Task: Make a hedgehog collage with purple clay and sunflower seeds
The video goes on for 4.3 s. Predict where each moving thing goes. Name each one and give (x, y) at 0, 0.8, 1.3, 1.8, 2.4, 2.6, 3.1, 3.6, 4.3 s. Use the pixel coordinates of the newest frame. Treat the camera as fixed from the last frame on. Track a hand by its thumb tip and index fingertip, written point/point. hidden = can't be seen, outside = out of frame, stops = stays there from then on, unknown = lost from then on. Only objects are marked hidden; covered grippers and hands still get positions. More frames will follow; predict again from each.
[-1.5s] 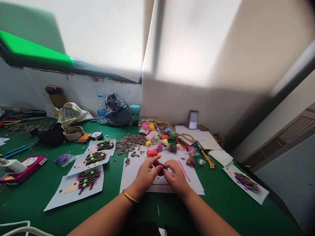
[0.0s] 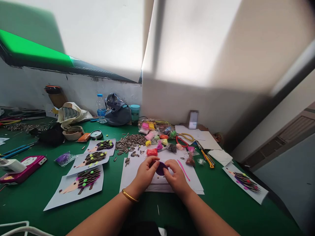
left hand: (161, 164)/(160, 161) (160, 163)/(161, 162) (161, 164)/(161, 168) (162, 166)/(161, 165) (162, 167)/(164, 165) (161, 165)/(163, 165) (161, 163)/(161, 166) (161, 163)/(163, 165) (165, 170)/(164, 167)

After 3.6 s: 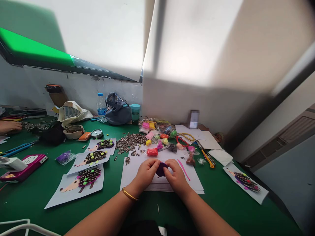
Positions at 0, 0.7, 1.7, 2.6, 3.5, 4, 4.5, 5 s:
left hand: (162, 163)/(163, 165) (165, 169)/(164, 166) (162, 166)/(161, 165) (162, 165)/(161, 164) (159, 164)/(159, 161) (163, 169)/(161, 164) stops

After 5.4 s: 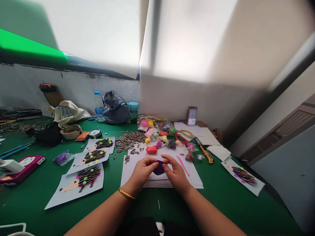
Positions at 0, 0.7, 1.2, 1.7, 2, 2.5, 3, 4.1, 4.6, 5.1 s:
purple clay piece: (159, 168) (158, 170) (159, 170) (160, 171) (159, 169) (159, 171) (159, 174) (157, 167) (158, 172) (159, 176)
left hand: (160, 162)/(160, 163) (160, 161)/(160, 165) (162, 164)/(161, 164) (162, 165)/(161, 165) (160, 163)/(159, 164) (163, 166)/(162, 166) (164, 168)/(162, 170) (164, 170)/(160, 166) (163, 167)/(162, 167) (165, 170)/(162, 173)
right hand: (164, 165)/(161, 158) (163, 166)/(158, 160) (164, 166)/(158, 160) (164, 167)/(156, 162) (165, 165)/(158, 159) (163, 168)/(156, 163) (165, 168)/(156, 165) (163, 167)/(160, 162) (164, 167)/(157, 164) (164, 168)/(156, 167)

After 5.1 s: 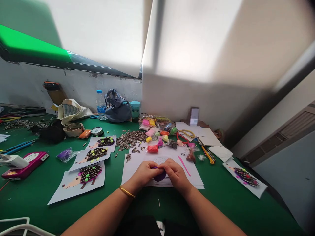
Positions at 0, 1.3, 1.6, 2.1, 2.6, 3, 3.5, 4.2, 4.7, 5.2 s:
purple clay piece: (160, 175) (162, 169) (162, 170) (160, 169) (161, 172) (162, 174) (159, 168) (160, 174) (161, 168) (161, 169)
left hand: (166, 169)/(163, 172) (163, 165)/(161, 165) (164, 166)/(162, 165) (163, 164)/(162, 164) (164, 166)/(163, 167) (165, 167)/(163, 169) (165, 168)/(163, 162) (166, 169)/(163, 172) (164, 167)/(162, 161) (163, 165)/(161, 164)
right hand: (165, 167)/(157, 166) (164, 163)/(163, 164) (163, 163)/(163, 164) (168, 163)/(159, 161) (167, 164)/(158, 164) (166, 164)/(157, 164) (164, 163)/(161, 162) (165, 166)/(157, 167) (165, 162)/(162, 161) (164, 163)/(162, 164)

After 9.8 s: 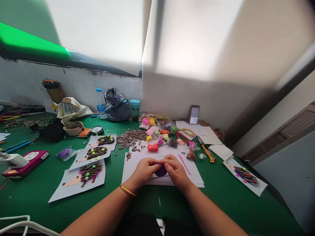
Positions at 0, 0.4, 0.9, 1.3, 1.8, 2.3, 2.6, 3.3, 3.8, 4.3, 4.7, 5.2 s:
purple clay piece: (161, 170) (162, 172) (162, 170) (161, 166) (162, 166) (162, 166) (162, 165) (162, 164) (163, 162) (163, 164) (161, 162) (159, 166)
left hand: (165, 166)/(163, 166) (166, 166)/(164, 167) (164, 164)/(163, 164) (163, 163)/(162, 161) (162, 162)/(161, 161) (162, 162)/(160, 162) (162, 162)/(161, 161) (164, 164)/(163, 162) (163, 162)/(161, 162) (165, 166)/(162, 165) (162, 162)/(161, 160) (161, 159)/(160, 162)

